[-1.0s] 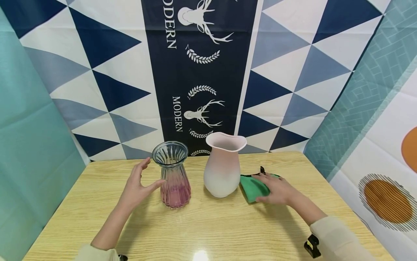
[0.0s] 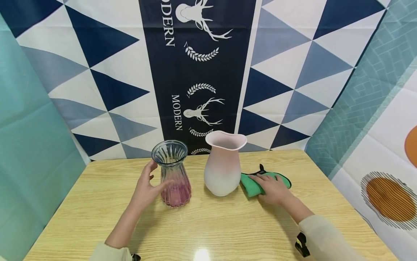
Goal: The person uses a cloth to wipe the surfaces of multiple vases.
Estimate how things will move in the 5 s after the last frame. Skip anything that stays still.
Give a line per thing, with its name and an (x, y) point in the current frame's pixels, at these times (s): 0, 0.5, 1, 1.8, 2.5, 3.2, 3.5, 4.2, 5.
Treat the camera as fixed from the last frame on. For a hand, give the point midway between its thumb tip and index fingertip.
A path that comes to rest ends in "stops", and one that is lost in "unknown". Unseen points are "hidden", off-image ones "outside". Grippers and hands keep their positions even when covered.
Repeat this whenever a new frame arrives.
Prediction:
green cleaning cloth: (261, 183) (259, 182) (258, 179) (260, 178) (254, 182) (244, 188) (234, 187) (217, 187) (203, 180)
right hand: (261, 185) (258, 183) (262, 179) (264, 178) (259, 182) (248, 188) (238, 187) (221, 187) (206, 172)

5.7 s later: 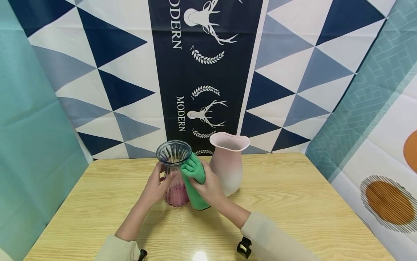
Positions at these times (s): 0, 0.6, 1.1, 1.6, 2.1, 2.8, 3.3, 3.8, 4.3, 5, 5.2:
green cleaning cloth: (195, 181) (193, 182) (196, 191) (199, 198) (196, 183) (192, 181) (194, 185) (196, 193) (200, 202) (198, 181) (197, 177)
right hand: (199, 168) (195, 170) (197, 179) (200, 185) (199, 172) (195, 164) (195, 171) (197, 179) (199, 186) (199, 166) (199, 163)

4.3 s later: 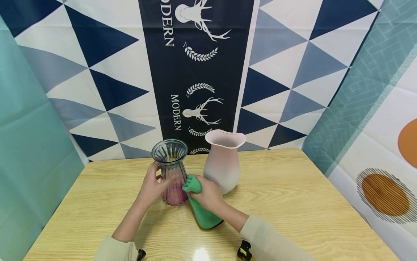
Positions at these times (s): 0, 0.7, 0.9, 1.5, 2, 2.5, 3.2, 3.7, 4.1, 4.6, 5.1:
green cleaning cloth: (197, 200) (195, 179) (194, 176) (192, 183) (196, 191) (198, 201) (197, 185) (193, 178) (192, 183) (196, 192) (197, 197)
right hand: (196, 184) (196, 165) (195, 161) (193, 168) (195, 177) (198, 184) (198, 172) (195, 163) (192, 169) (196, 177) (198, 181)

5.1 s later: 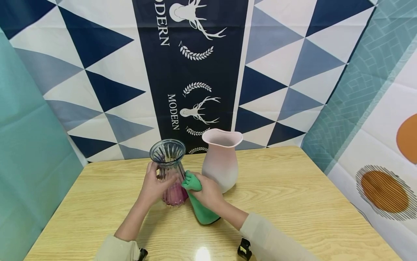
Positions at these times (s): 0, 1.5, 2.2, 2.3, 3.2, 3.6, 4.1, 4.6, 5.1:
green cleaning cloth: (195, 196) (191, 182) (195, 195) (196, 197) (196, 197) (193, 182) (191, 179) (192, 185) (196, 195)
right hand: (195, 181) (192, 167) (195, 180) (195, 181) (196, 181) (194, 168) (192, 165) (193, 171) (196, 179)

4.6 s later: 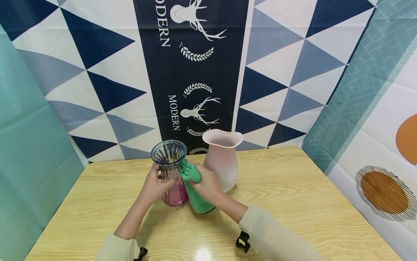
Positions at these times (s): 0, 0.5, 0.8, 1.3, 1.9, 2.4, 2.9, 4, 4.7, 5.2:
green cleaning cloth: (192, 186) (196, 195) (197, 198) (199, 202) (195, 180) (191, 177) (192, 185) (196, 191) (191, 179) (191, 182)
right hand: (193, 171) (196, 179) (196, 182) (198, 186) (197, 167) (193, 164) (193, 171) (196, 176) (193, 165) (193, 168)

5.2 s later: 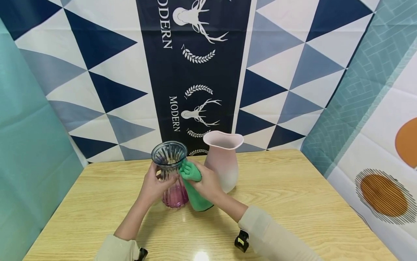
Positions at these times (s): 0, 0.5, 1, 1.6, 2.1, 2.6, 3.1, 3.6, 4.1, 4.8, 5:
green cleaning cloth: (192, 183) (194, 189) (196, 195) (198, 201) (197, 188) (194, 177) (191, 179) (193, 180) (192, 184) (197, 196) (197, 198)
right hand: (193, 169) (194, 174) (195, 180) (197, 185) (197, 175) (196, 163) (192, 162) (192, 160) (190, 166) (193, 179) (193, 181)

